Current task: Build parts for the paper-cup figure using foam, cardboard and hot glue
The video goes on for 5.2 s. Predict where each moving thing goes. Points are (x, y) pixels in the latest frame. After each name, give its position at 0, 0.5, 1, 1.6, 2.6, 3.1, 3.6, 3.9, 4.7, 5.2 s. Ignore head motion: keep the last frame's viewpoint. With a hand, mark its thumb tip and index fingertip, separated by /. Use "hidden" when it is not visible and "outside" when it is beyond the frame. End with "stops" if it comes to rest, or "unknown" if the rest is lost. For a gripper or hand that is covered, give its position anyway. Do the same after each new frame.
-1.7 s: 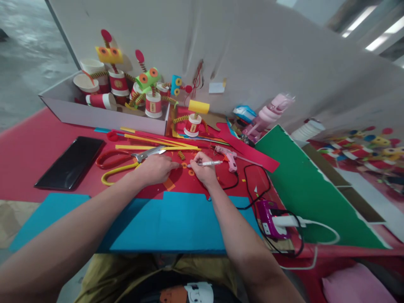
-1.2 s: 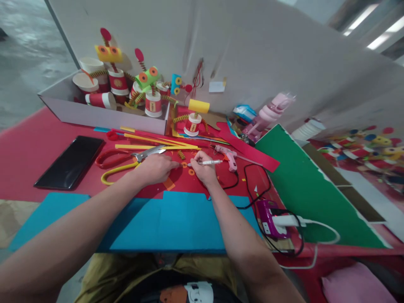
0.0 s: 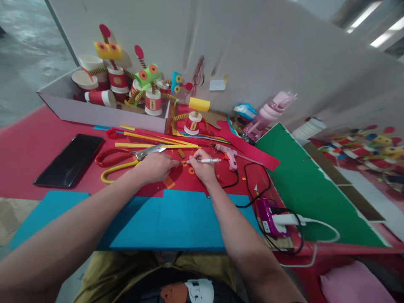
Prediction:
white marker pen: (206, 161) (205, 161) (205, 161) (204, 161) (215, 158) (220, 155) (214, 157) stops
left hand: (169, 167)/(179, 165) (169, 167)/(179, 164) (169, 168)/(180, 165) (169, 168)/(180, 164) (172, 157)/(175, 157) (177, 177)/(185, 174) stops
right hand: (191, 156)/(195, 161) (190, 157)/(195, 161) (191, 156)/(195, 161) (189, 157)/(194, 162) (205, 152)/(204, 152) (206, 159)/(207, 161) (201, 162)/(203, 163) stops

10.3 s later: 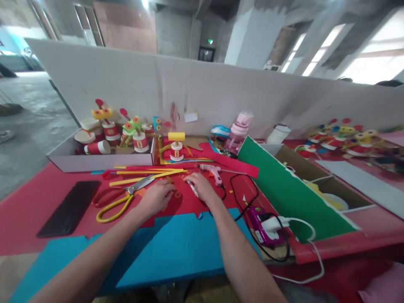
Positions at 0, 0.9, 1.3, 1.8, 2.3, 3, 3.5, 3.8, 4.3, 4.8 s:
white marker pen: (194, 189) (197, 204) (197, 204) (197, 204) (197, 204) (197, 204) (190, 194) (195, 180) (191, 184) (194, 185)
small orange foam circle: (178, 194) (173, 180) (175, 182) (175, 184) (175, 183) (177, 193) stops
left hand: (171, 192)/(177, 192) (175, 182)/(175, 174) (174, 185)/(176, 177) (172, 188)/(176, 179) (176, 187)/(178, 179) (163, 197)/(174, 195) (163, 201)/(175, 196) stops
right hand: (192, 183)/(184, 181) (181, 180)/(180, 179) (180, 184)/(179, 184) (178, 186)/(177, 186) (180, 187)/(177, 186) (197, 188)/(187, 188) (194, 190)/(191, 190) (189, 177)/(193, 179) (181, 183)/(189, 187) (181, 186)/(187, 189)

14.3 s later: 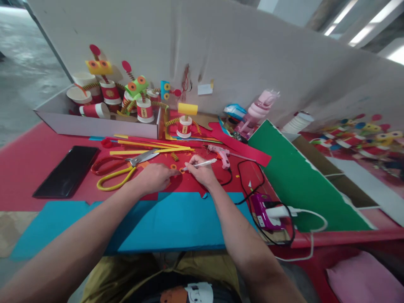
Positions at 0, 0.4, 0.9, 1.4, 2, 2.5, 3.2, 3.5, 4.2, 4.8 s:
left hand: (167, 177)/(178, 173) (167, 177)/(177, 172) (167, 177)/(178, 173) (166, 177)/(178, 173) (166, 177)/(178, 173) (167, 177)/(178, 173) (167, 177)/(179, 174) (170, 172)/(179, 172) (163, 164)/(170, 160) (161, 174)/(169, 171)
right hand: (186, 163)/(191, 167) (186, 164)/(190, 168) (187, 163)/(192, 168) (188, 162)/(193, 167) (188, 162)/(192, 167) (188, 162)/(192, 167) (196, 152)/(199, 156) (195, 150)/(197, 155) (187, 155)/(191, 157) (184, 155)/(186, 157)

